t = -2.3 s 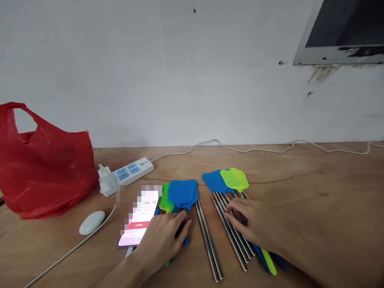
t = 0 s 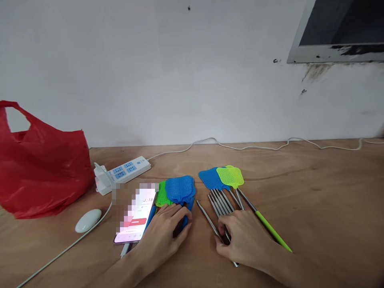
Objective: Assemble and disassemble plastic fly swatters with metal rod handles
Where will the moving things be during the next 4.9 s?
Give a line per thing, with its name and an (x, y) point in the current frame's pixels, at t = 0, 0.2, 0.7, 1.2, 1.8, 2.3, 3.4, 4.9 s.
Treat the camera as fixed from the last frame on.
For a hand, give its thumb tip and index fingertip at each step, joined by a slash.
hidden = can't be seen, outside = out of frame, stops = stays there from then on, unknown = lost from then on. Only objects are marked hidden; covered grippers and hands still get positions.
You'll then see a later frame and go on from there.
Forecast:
metal rod: (214, 227) (214, 226) (221, 201) (238, 193) (234, 195) (235, 198) (234, 192) (219, 209)
blue plastic handle grip: (187, 218) (189, 215) (188, 220) (189, 223) (191, 224) (195, 223) (254, 239) (238, 224)
left hand: (187, 223)/(191, 223) (188, 224)/(191, 225) (189, 225)/(193, 226) (188, 227)/(190, 230) (190, 226)/(192, 230) (191, 227)/(194, 232) (173, 224)/(182, 224) (177, 211)/(185, 199)
right hand: (220, 238)/(224, 239) (220, 234)/(224, 238) (218, 207)/(222, 211) (236, 187)/(230, 195) (232, 191)/(231, 193) (227, 200)/(226, 203) (231, 189)/(232, 206) (222, 221)/(219, 213)

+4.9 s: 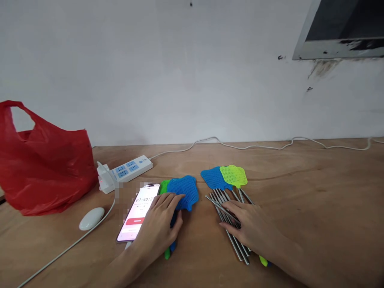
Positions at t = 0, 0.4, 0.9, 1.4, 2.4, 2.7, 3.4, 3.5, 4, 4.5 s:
metal rod: (222, 209) (220, 211) (222, 210) (218, 225) (219, 222) stops
blue plastic handle grip: (241, 225) (241, 225) (241, 226) (241, 228) (242, 233) (242, 234) (243, 234) (243, 235) (244, 235) hidden
blue mesh swatter head: (184, 194) (185, 196) (185, 198) (185, 199) (187, 202) (188, 202) (188, 205) (188, 206) (186, 199) (186, 199)
left hand: (179, 211)/(188, 198) (184, 214)/(188, 200) (188, 213)/(182, 190) (188, 215)/(182, 192) (184, 208)/(188, 193) (188, 216)/(187, 196) (191, 219)/(188, 197) (192, 220)/(188, 195) (189, 211)/(183, 187) (189, 211)/(182, 188)
right hand: (225, 221)/(221, 213) (225, 222)/(222, 217) (226, 218)/(216, 203) (223, 231)/(212, 223) (226, 227)/(215, 219) (227, 227)/(215, 220) (228, 230)/(217, 224) stops

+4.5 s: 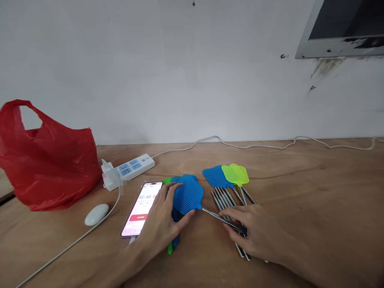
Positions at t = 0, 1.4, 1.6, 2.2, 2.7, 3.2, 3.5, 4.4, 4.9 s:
metal rod: (223, 220) (222, 217) (223, 216) (226, 221) (229, 218) (238, 198) (228, 206) (220, 206) (213, 217)
blue plastic handle grip: hidden (245, 232) (250, 236) (270, 254) (275, 256) (222, 237) (201, 237) (190, 220) (184, 224)
blue mesh swatter head: (188, 196) (182, 191) (183, 191) (186, 196) (187, 188) (256, 161) (263, 169) (256, 190) (242, 209)
left hand: (191, 208)/(184, 185) (177, 190)/(174, 175) (176, 190)/(172, 175) (181, 196)/(176, 178) (172, 190)/(169, 171) (186, 201)/(191, 199) (199, 225)/(204, 236) (197, 222)/(199, 220) (185, 229)/(194, 224)
right hand: (229, 226)/(219, 220) (224, 223)/(219, 219) (223, 222)/(220, 219) (222, 225)/(219, 226) (222, 217)/(225, 219) (241, 185)/(237, 191) (236, 193)/(231, 198) (247, 181)/(241, 180) (231, 224)/(228, 216)

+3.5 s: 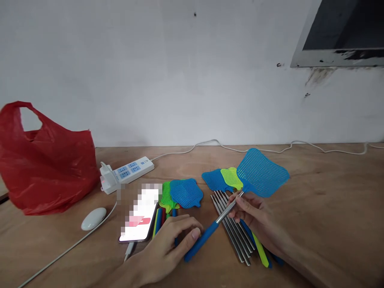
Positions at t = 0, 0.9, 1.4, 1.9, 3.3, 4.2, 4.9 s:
metal rod: (228, 210) (220, 209) (213, 221) (213, 228) (211, 231) (218, 225) (218, 208)
blue plastic handle grip: (201, 242) (190, 224) (183, 228) (196, 235) hidden (194, 231) (205, 223)
blue mesh swatter head: (262, 173) (255, 194) (241, 213) (251, 208) (258, 211) (263, 205) (251, 177)
left hand: (199, 229)/(203, 240) (196, 226)/(199, 224) (185, 233)/(194, 228) (204, 237)/(198, 245) (203, 240)/(196, 251) (199, 236)/(193, 243) (208, 222)/(199, 246)
right hand: (236, 196)/(231, 202) (246, 184)/(240, 184) (231, 228)/(228, 219) (221, 226)/(223, 230) (225, 226)/(226, 230) (237, 218)/(236, 224) (229, 191)/(221, 200)

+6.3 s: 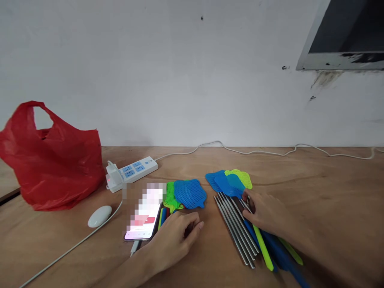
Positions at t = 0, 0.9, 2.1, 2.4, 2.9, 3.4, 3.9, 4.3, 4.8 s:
metal rod: (250, 213) (258, 204) (246, 207) hidden hidden hidden hidden hidden hidden
blue plastic handle grip: (282, 256) (287, 248) (265, 246) (272, 256) stops
blue mesh swatter head: (229, 183) (237, 169) (232, 180) stops
metal rod: (230, 230) (230, 230) (230, 230) (230, 230) (230, 231) (227, 232) (228, 233) (230, 229) (229, 197)
blue plastic handle grip: (180, 216) (180, 216) (180, 216) (180, 216) (180, 216) (180, 216) (180, 216) (184, 241) (187, 235)
left hand: (203, 224)/(191, 238) (203, 225)/(192, 239) (202, 227)/(192, 240) (195, 216)/(190, 227) (192, 217)/(186, 228) (190, 210)/(185, 222) (190, 217)/(180, 228) (187, 213)/(182, 220) (189, 225)/(185, 228)
right hand: (248, 209)/(246, 205) (243, 190)/(240, 191) (244, 204)/(239, 198) (232, 220)/(235, 221) (234, 239)/(238, 234) (229, 244)/(236, 239) (230, 241)/(239, 243) (233, 236)/(241, 241) (231, 204)/(237, 214)

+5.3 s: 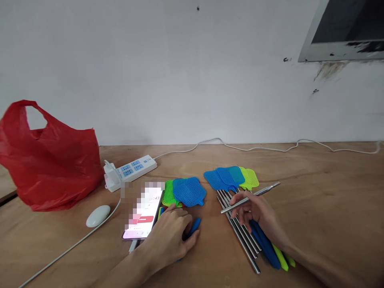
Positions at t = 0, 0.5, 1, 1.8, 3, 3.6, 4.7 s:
metal rod: (251, 197) (242, 198) (241, 204) (237, 211) (238, 203) (234, 224) (232, 232)
blue plastic handle grip: (192, 230) (198, 226) (198, 227) (209, 234) (268, 254) (294, 263) (288, 269)
blue mesh swatter head: (190, 192) (190, 192) (190, 192) (190, 192) (197, 217) (195, 203) (189, 200)
left hand: (197, 230)/(187, 237) (203, 227)/(197, 231) (203, 230)/(194, 232) (213, 238)/(202, 237) (203, 239)/(199, 201) (201, 217)/(194, 190) (183, 193)/(179, 178)
right hand: (242, 191)/(233, 205) (240, 194)/(240, 197) (238, 200)/(237, 203) (231, 212)/(227, 220) (237, 199)/(236, 217) (234, 223)/(221, 214) (230, 231)/(222, 221)

